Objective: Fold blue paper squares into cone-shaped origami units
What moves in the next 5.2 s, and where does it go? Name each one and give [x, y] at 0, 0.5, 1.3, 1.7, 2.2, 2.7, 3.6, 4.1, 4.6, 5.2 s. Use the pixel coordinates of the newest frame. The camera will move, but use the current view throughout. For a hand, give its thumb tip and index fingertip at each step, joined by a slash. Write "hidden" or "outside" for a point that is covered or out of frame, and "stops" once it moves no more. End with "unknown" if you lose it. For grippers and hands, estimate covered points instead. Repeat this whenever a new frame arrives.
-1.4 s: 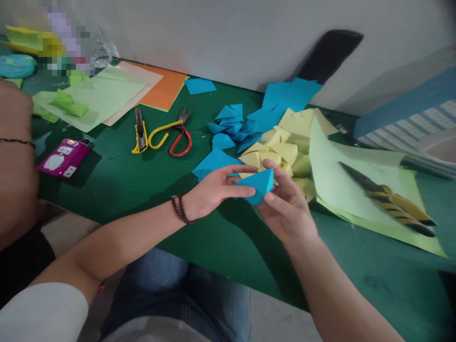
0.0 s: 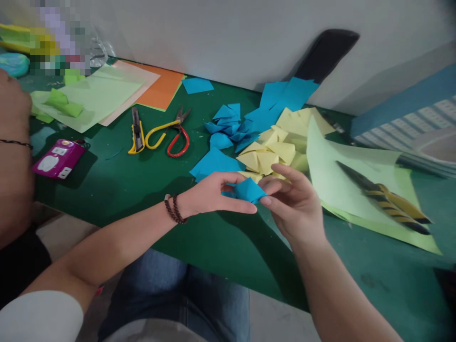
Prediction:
blue paper square: [249, 191] [243, 187] [247, 192] [245, 191] [244, 190] [253, 186] [254, 178] [269, 187] [247, 189] [240, 191]
left hand: [261, 211]/[252, 198] [256, 205]/[248, 192] [252, 177]/[239, 185] [253, 177]/[239, 186] [251, 175]/[243, 183] [253, 173]/[245, 184] [248, 174]/[240, 182] [251, 169]/[245, 189] [245, 191]/[247, 183] [244, 191]/[233, 196]
right hand: [260, 197]/[275, 166] [254, 192]/[255, 189] [257, 189]/[249, 187] [257, 189]/[255, 186] [256, 186]/[251, 188] [263, 178]/[257, 181] [266, 179]/[260, 164] [272, 183]/[266, 176] [253, 189]/[249, 195] [248, 188]/[248, 190]

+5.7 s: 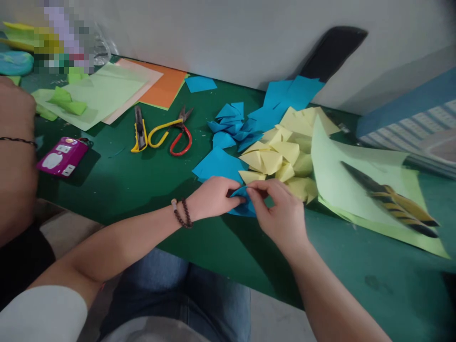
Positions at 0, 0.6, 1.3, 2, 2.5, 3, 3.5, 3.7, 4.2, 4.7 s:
left hand: [245, 199]/[226, 198] [246, 197]/[228, 203] [245, 195]/[233, 208] [244, 195]/[225, 196] [237, 195]/[228, 199] [238, 199]/[225, 198] [242, 199]/[223, 198] [241, 198]/[223, 198] [243, 197]/[223, 197] [241, 193]/[237, 195]

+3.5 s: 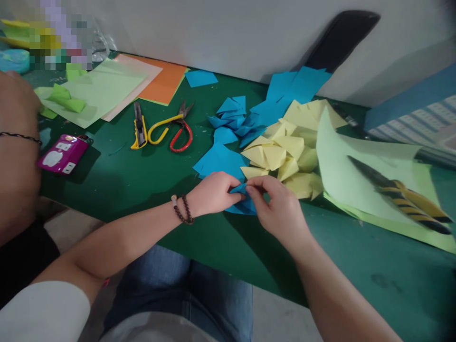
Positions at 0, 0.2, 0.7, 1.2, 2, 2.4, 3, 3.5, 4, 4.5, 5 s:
blue paper square: [242, 198] [242, 197] [243, 195] [243, 193] [244, 185] [247, 182] [247, 182] [250, 179] [248, 182] stops
left hand: [244, 196]/[224, 195] [242, 195]/[225, 195] [245, 193]/[224, 193] [243, 189]/[239, 192] [240, 183]/[250, 181] [239, 175]/[252, 179] [248, 176]/[255, 181] [253, 177]/[256, 179] [248, 177]/[259, 181] stops
right hand: [250, 186]/[245, 188] [248, 187]/[245, 186] [255, 183]/[246, 181] [253, 186]/[251, 186] [258, 184]/[256, 187] [262, 181]/[263, 172] [256, 182]/[255, 188] [268, 181]/[266, 173] [255, 185]/[256, 197] [252, 185]/[251, 195] [249, 188]/[248, 196]

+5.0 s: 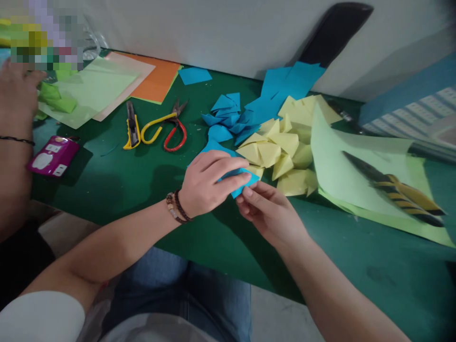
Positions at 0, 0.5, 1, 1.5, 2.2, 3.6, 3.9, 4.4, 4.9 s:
blue paper square: [241, 181] [244, 178] [249, 176] [244, 174] [239, 148] [230, 161] [212, 188] [192, 228] [212, 213]
left hand: [242, 177]/[251, 180] [238, 173]/[260, 171] [245, 161]/[248, 154] [244, 161]/[245, 152] [239, 156]/[231, 135] [195, 183]/[188, 160] [184, 213]/[178, 173] [174, 227]/[166, 194] [203, 249]/[211, 233]
right hand: [242, 186]/[242, 195] [249, 184]/[250, 190] [249, 188]/[250, 185] [258, 182]/[259, 180] [269, 168]/[253, 159] [261, 180]/[251, 176] [246, 193]/[243, 190] [216, 244]/[201, 238] [224, 220]/[221, 202]

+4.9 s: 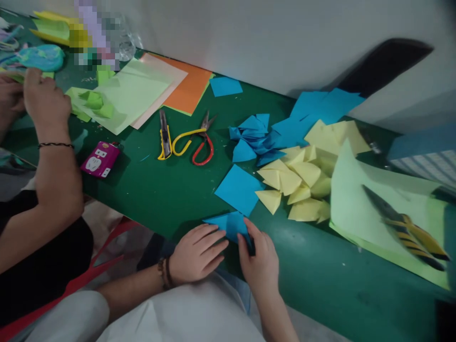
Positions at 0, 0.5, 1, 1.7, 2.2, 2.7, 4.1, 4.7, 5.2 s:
blue paper square: [232, 226] [229, 224] [231, 223] [234, 226] [232, 226] [234, 235] [216, 228] [210, 233] [221, 256]
scissors with yellow and red handles: [197, 138] [197, 138] [197, 138] [197, 138] [197, 138] [197, 138] [197, 138] [222, 159] [280, 262]
left hand: [223, 256]/[230, 244] [225, 253]/[227, 234] [227, 254]/[229, 233] [227, 254]/[232, 238] [227, 254]/[233, 238] [227, 258]/[230, 244] [207, 239]/[216, 231] [204, 238]/[204, 221] [230, 250]/[231, 239]
right hand: [241, 233]/[240, 218] [240, 232]/[235, 223] [245, 233]/[239, 219] [260, 248]/[251, 244] [253, 245]/[248, 247] [257, 242]/[259, 229] [194, 170]/[195, 167] [219, 170]/[228, 149] [262, 264]/[264, 236]

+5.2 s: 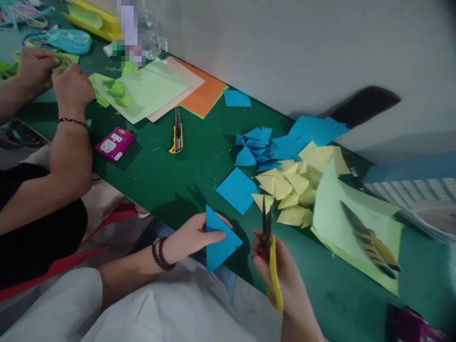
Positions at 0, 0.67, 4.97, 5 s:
blue paper square: [219, 241] [218, 250] [215, 256] [213, 255]
scissors with yellow and red handles: [269, 252] [258, 271] [238, 259] [238, 257]
left hand: [229, 236]/[229, 228] [224, 224]/[211, 235] [224, 222]/[206, 231] [224, 221]/[205, 231]
right hand: [253, 254]/[256, 232] [243, 275]/[239, 244] [231, 266]/[226, 245] [231, 266]/[226, 245]

